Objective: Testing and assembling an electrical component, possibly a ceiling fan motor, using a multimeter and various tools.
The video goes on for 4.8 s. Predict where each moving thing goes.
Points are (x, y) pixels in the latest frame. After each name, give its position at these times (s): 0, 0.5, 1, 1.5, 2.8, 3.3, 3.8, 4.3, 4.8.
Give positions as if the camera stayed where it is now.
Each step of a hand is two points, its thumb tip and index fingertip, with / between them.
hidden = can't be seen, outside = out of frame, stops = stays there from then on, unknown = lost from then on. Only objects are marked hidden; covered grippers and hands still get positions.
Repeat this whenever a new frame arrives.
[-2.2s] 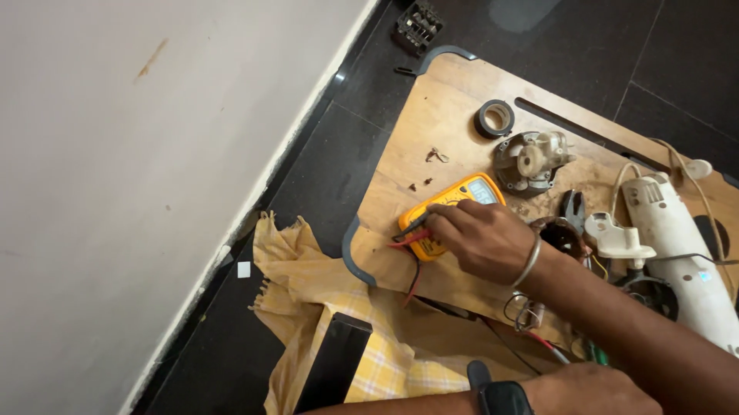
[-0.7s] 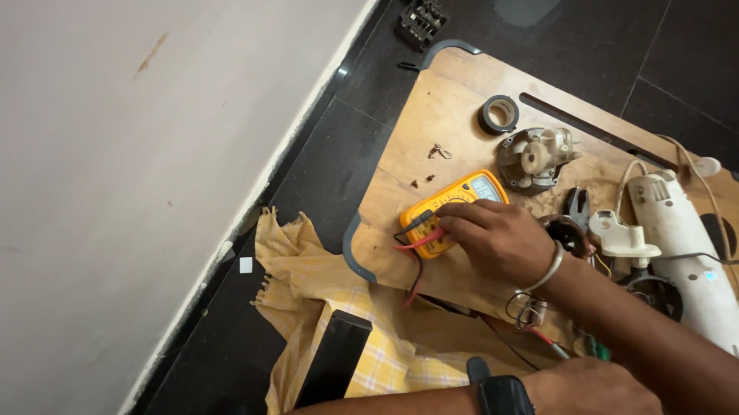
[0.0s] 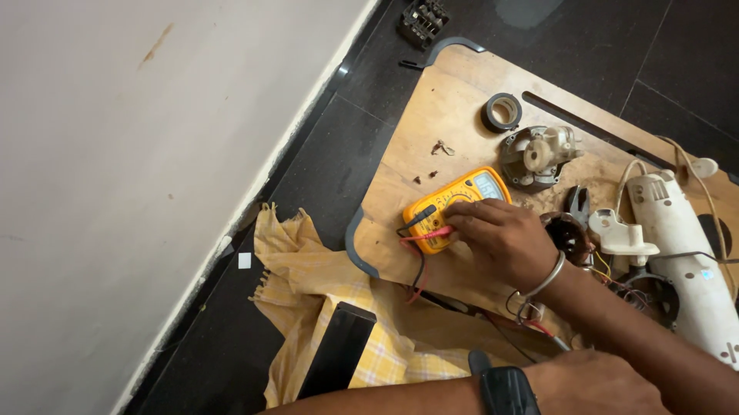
right hand: (463, 238)/(452, 225) (462, 247)/(453, 227) (474, 251)/(444, 218) (460, 231)/(447, 202) (431, 215)/(435, 205) (429, 223)/(438, 205) (436, 206)/(451, 200) (443, 212)/(439, 198) (446, 216)/(441, 205)

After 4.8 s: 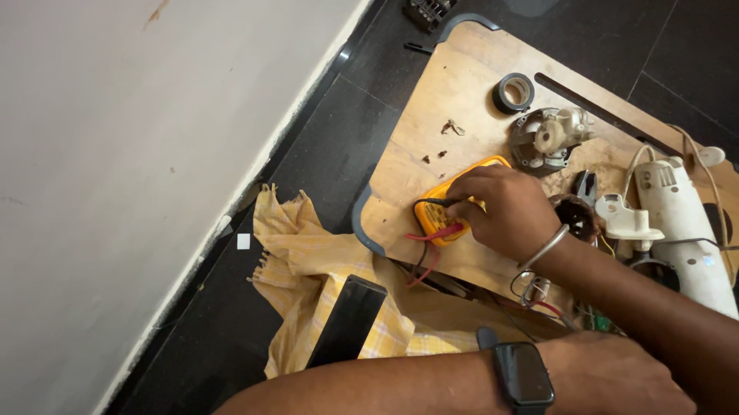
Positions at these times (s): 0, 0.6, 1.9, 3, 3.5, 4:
left hand: outside/(655, 410) outside (601, 403)/(595, 408) outside/(601, 412) outside outside
right hand: (457, 209)/(452, 197) (450, 229)/(470, 198) (465, 214)/(486, 220) (489, 214)/(486, 199) (478, 199)/(482, 187) (480, 208)/(488, 189)

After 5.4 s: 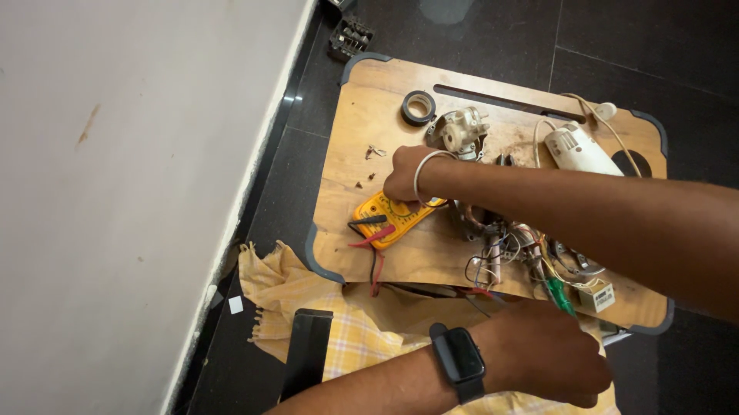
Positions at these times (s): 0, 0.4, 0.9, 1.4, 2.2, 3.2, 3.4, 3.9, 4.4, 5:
red test probe with lead: hidden hidden hidden hidden hidden (471, 246) (490, 245) (500, 249) (505, 242) (490, 248)
black test probe with lead: hidden hidden hidden hidden hidden (551, 253) (591, 251) (561, 248) (609, 241) (590, 228)
left hand: (586, 397)/(565, 383) (587, 393)/(563, 383) (586, 390)/(567, 377) (581, 386)/(561, 370) (607, 343)/(572, 323) (479, 254)/(482, 249) (508, 247)/(492, 247) (527, 253)/(503, 252) (539, 244)/(532, 240) (526, 243)/(532, 241)
right hand: (396, 198)/(413, 205) (413, 208)/(412, 201) (407, 204)/(405, 195) (405, 203)/(409, 192) (617, 221)/(573, 227) (547, 267)/(544, 252) (567, 260)/(564, 237) (555, 255)/(554, 241) (572, 248)/(572, 234) (569, 238)/(563, 241)

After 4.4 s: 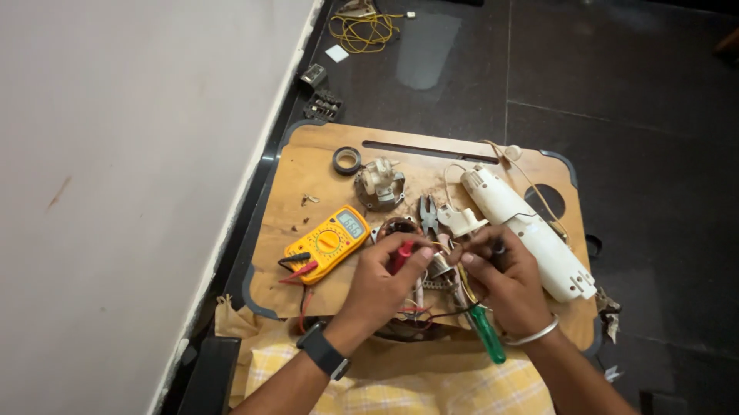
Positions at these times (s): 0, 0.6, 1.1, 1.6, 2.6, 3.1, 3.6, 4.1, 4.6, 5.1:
black test probe with lead: (497, 247) (482, 237) (465, 244) (462, 242) (464, 258) (496, 239) (469, 270) (461, 278) (465, 275) (475, 278)
thin yellow motor wire: (446, 247) (443, 249) (439, 246) (437, 247) (434, 243) (447, 245) (432, 251) (438, 250) (445, 261) (449, 261)
left hand: (427, 252)/(428, 251) (426, 255)/(437, 253) (426, 255)/(426, 258) (429, 256)/(431, 258) (403, 245)/(412, 254) (417, 253)/(422, 254) (415, 245)/(426, 248) (423, 257)/(432, 261) (430, 263)/(438, 265) (433, 263)/(441, 268)
right hand: (468, 255)/(467, 244) (466, 248)/(463, 251) (450, 258)/(448, 260) (447, 257)/(444, 260) (449, 268)/(456, 248) (464, 242)/(467, 234) (440, 272)/(438, 261) (451, 252)/(433, 244) (459, 247)/(450, 263) (459, 252)/(452, 262)

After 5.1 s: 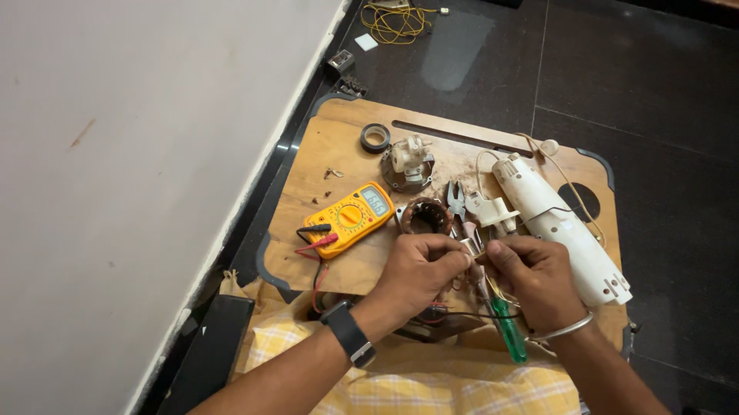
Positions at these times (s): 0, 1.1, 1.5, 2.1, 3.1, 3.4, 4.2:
yellow digital multimeter: (349, 219) (349, 219) (360, 220) (357, 224) (355, 209) (380, 240) (371, 208)
red test probe with lead: hidden hidden (556, 236) (531, 239) (511, 246) (497, 292) (481, 236)
black test probe with lead: (506, 277) (511, 274) (513, 272) (499, 285) (493, 287) (486, 276) (470, 250)
thin yellow motor wire: (478, 256) (464, 255) (459, 254) (459, 254) (459, 254) hidden hidden
left hand: (465, 255)/(471, 261) (489, 289)/(485, 275) (355, 223)/(356, 219) (353, 219)/(351, 216) (374, 221)/(345, 208) (415, 238)/(403, 220) (372, 197)/(377, 180)
right hand: (491, 247)/(481, 258) (454, 293)/(451, 260) (528, 222)/(505, 234) (501, 233)/(484, 244) (482, 254)/(472, 257) (447, 298)/(439, 303) (456, 253)/(476, 239)

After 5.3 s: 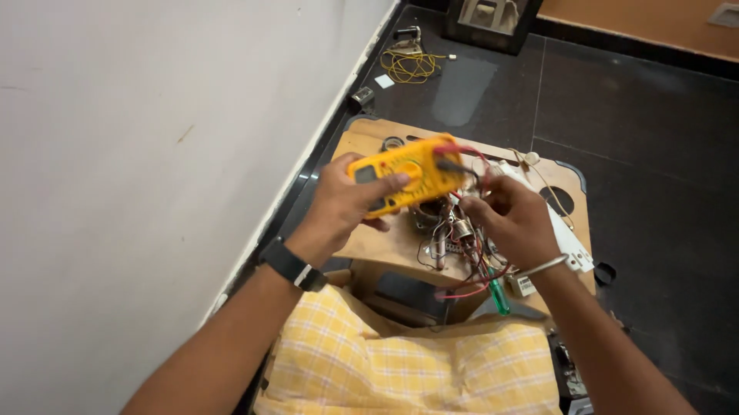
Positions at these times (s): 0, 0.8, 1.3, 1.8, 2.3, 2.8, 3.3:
yellow digital multimeter: (406, 176) (425, 249) (415, 169) (402, 203) (420, 183) (401, 215) (410, 185)
red test probe with lead: (476, 277) (463, 266) (432, 192) (418, 202) (416, 183) (414, 219) (445, 217)
black test probe with lead: (478, 248) (453, 227) (438, 215) (414, 205) (421, 183) (417, 219) (429, 203)
left hand: (406, 180)/(388, 171) (428, 230)/(410, 213) (405, 146)/(392, 158) (408, 193)/(383, 182) (406, 156)/(404, 166) (410, 202)/(380, 197) (393, 171)/(389, 178)
right hand: (462, 207)/(467, 185) (430, 219)/(434, 213) (435, 233)/(425, 243) (434, 190)/(442, 198) (438, 211)/(432, 214) (426, 199)/(423, 190) (429, 212)/(444, 206)

